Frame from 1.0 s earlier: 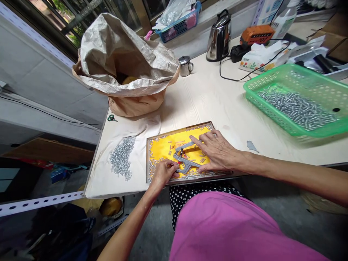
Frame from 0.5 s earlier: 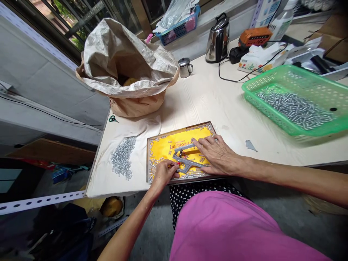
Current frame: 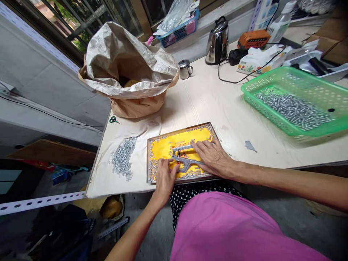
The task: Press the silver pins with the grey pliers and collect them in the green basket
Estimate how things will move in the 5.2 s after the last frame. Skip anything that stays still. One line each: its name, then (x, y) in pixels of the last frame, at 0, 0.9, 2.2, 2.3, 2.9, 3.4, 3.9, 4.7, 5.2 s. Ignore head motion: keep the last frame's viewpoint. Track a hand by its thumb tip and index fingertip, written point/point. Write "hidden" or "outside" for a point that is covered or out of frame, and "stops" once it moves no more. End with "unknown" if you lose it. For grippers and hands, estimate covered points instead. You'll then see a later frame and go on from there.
grey pliers: (185, 162) (183, 154) (184, 158) (183, 159) (183, 161) (183, 160) (183, 163) stops
small silver pin: hidden hidden hidden hidden (167, 164) (176, 164) (176, 166) (177, 168) hidden
left hand: (178, 165)/(175, 160) (183, 155)/(181, 150) (124, 180)/(126, 180) (125, 179)/(126, 180) (165, 166)/(166, 165) (176, 163)/(176, 165) (175, 167)/(175, 168) (176, 168)/(176, 171) (176, 166)/(174, 163)
right hand: (198, 160)/(190, 142) (191, 149)/(191, 153) (199, 138)/(202, 138) (198, 138)/(201, 138) (193, 138)/(198, 138) (193, 139)/(199, 138) (193, 141)/(198, 140) (194, 172)/(190, 143) (194, 163)/(190, 148)

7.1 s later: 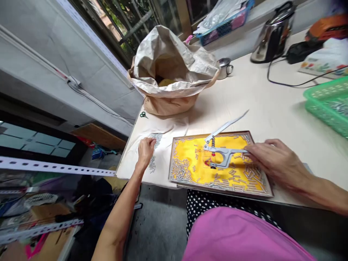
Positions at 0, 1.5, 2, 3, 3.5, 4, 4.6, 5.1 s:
grey pliers: (225, 152) (212, 162) (212, 162) (212, 162) (213, 162) (213, 163) (212, 161) (216, 155)
left hand: (155, 141)/(157, 142) (207, 166)/(204, 170) (206, 166)/(204, 169) (208, 167)/(204, 170) (205, 168)/(205, 171) (206, 168)/(205, 171) (213, 165)/(207, 150) (216, 157)/(216, 154)
right hand: (249, 156)/(246, 157) (230, 160)/(228, 161) (232, 160)/(229, 161) (230, 160)/(225, 160) (224, 166)/(218, 148) (223, 164)/(216, 139) (223, 160)/(223, 150) (226, 152)/(225, 154)

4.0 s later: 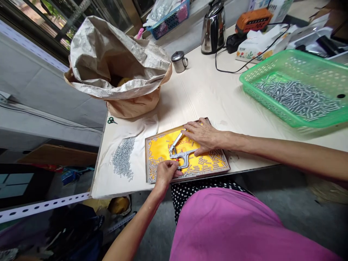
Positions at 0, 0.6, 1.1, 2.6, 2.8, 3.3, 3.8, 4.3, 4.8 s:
grey pliers: (184, 155) (183, 154) (185, 148) (184, 160) (185, 160) (185, 159) (184, 159) (182, 158) (182, 157)
small silver pin: hidden hidden hidden hidden hidden hidden (155, 160) (177, 166) (177, 164)
left hand: (179, 162)/(179, 165) (184, 158)/(176, 145) (185, 149)/(185, 147) (127, 162)/(129, 163) (128, 159)/(129, 160) (129, 159)/(130, 161) (154, 161)/(154, 158) (177, 165)/(177, 165) (177, 163)/(177, 164)
right hand: (193, 154)/(183, 132) (192, 151)/(191, 141) (192, 142)/(192, 144) (199, 152)/(202, 156) (197, 155)/(202, 157) (193, 155)/(198, 155) (195, 154)/(194, 156) stops

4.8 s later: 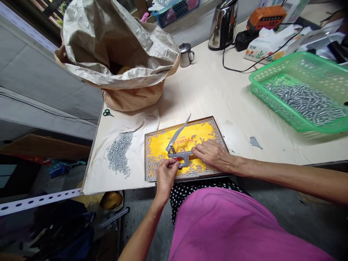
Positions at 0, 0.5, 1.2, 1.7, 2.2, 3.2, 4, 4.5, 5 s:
grey pliers: (184, 155) (185, 156) (186, 157) (186, 156) (186, 156) (188, 150) (187, 158) stops
left hand: (179, 162)/(178, 162) (181, 163)/(179, 166) (179, 162)/(179, 169) (180, 162)/(179, 168) (183, 160)/(177, 157) (189, 153)/(191, 147) (185, 160)/(183, 157) (120, 160)/(121, 165) (122, 158)/(123, 160)
right hand: (197, 152)/(196, 153) (197, 153)/(196, 155) (197, 153)/(197, 154) (196, 158)/(185, 136) (195, 156)/(192, 139) (193, 146)/(194, 137) unknown

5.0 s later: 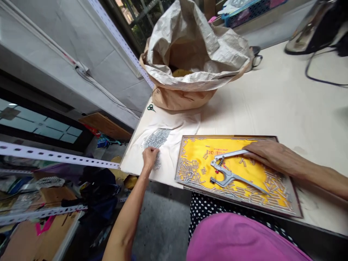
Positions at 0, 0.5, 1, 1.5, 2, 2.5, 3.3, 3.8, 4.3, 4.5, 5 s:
left hand: (156, 150)/(157, 152) (213, 174)/(210, 175) (214, 175)/(211, 177) (215, 178)/(210, 180) (214, 178)/(210, 180) (226, 180)/(225, 158) (230, 171)/(237, 162) (216, 167)/(216, 161) (157, 151)/(158, 153) (157, 150)/(158, 152) (165, 149)/(165, 149)

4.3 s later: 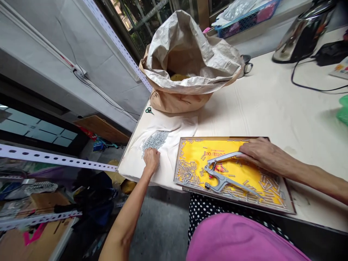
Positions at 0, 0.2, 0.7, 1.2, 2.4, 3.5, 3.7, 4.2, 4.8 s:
grey pliers: (221, 178) (223, 179) (224, 178) (224, 178) (225, 179) (233, 169) (233, 168) (231, 159) (225, 180)
small silver pin: hidden hidden (165, 150) (210, 177) (210, 180) hidden hidden hidden hidden
left hand: (158, 153)/(158, 155) (157, 152)/(158, 154) (166, 151)/(166, 151) (211, 177)/(208, 179) (209, 179)/(207, 183) (231, 171)/(230, 168) (231, 171)/(232, 163) (250, 175)/(249, 173) (160, 146)/(162, 147)
right hand: (238, 156)/(244, 158) (237, 157)/(245, 159) (239, 156)/(247, 157) (235, 154)/(244, 153) (239, 185)/(238, 156) (249, 170)/(243, 173) (241, 170)/(241, 169) (260, 146)/(264, 148) (247, 159)/(251, 161)

